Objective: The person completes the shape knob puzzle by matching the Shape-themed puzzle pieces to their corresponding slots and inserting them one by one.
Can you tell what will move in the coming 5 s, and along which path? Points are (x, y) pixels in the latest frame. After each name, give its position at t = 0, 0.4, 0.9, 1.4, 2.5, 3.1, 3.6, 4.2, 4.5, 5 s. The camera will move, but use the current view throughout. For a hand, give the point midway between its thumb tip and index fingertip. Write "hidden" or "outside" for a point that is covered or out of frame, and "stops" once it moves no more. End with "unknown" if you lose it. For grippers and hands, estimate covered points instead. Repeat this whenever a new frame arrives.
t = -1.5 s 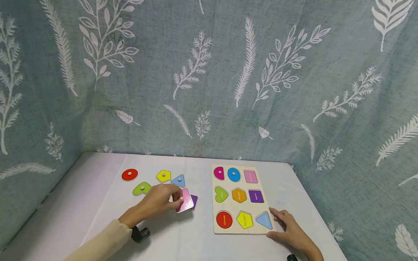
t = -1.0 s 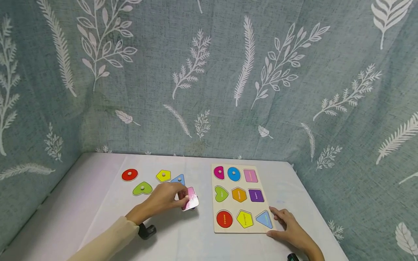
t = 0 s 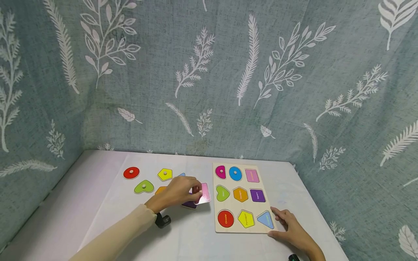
pink rectangle puzzle piece: (201, 194) (207, 191) (215, 188) (222, 183) (243, 176) (247, 175) (251, 175) stops
left hand: (196, 193) (202, 192) (209, 188) (216, 184) (237, 176) (240, 176) (243, 175) stops

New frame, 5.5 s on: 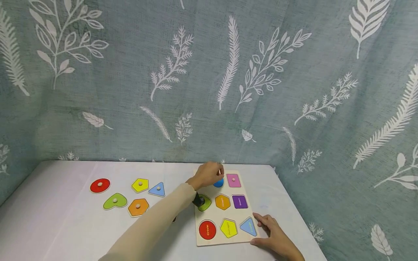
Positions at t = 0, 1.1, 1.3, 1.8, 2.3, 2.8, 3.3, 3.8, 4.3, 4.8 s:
left hand: (217, 175) (178, 186) (167, 191) (150, 196) (134, 200) (115, 201) (111, 202) stops

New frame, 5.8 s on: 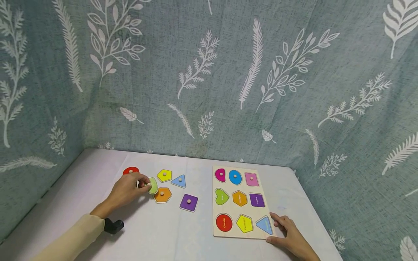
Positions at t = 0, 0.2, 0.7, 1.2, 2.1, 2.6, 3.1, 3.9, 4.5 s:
green heart puzzle piece: (150, 186) (156, 186) (166, 187) (176, 189) (187, 192) (182, 193) (183, 192) (183, 191) (189, 193)
left hand: (144, 185) (148, 186) (159, 187) (169, 188) (182, 191) (177, 192) (177, 192) (175, 190) (183, 191)

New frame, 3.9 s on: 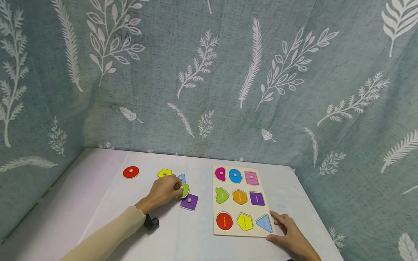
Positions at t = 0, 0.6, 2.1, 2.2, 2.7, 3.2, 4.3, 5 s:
green heart puzzle piece: (183, 190) (190, 192) (221, 195) stops
left hand: (175, 189) (183, 190) (214, 194) stops

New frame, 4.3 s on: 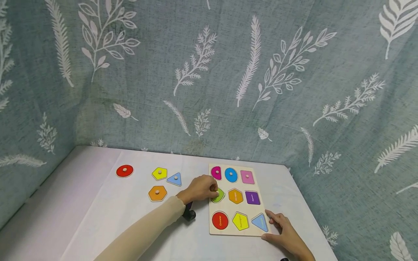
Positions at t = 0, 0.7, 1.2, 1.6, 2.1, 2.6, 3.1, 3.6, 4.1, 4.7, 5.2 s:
orange hexagon puzzle piece: (157, 193) (157, 193) (157, 193) (157, 193) (157, 193) (157, 193) (158, 193) (158, 193) (158, 193) (160, 191) (168, 190)
left hand: (212, 193) (212, 194) (202, 190) (184, 187) (164, 190) (157, 190) (155, 192) (153, 193) (153, 193) (154, 191) (161, 191)

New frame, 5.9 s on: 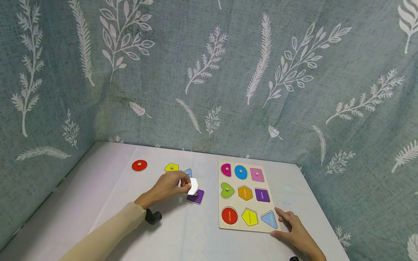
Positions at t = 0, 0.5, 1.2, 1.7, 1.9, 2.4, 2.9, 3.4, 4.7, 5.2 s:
orange hexagon puzzle piece: (191, 186) (199, 186) (208, 186) (217, 186) (220, 186) (229, 188) (239, 190) (247, 192) stops
left hand: (183, 187) (191, 186) (201, 186) (209, 186) (213, 185) (223, 188) (232, 189) (240, 190) (239, 190) (221, 184)

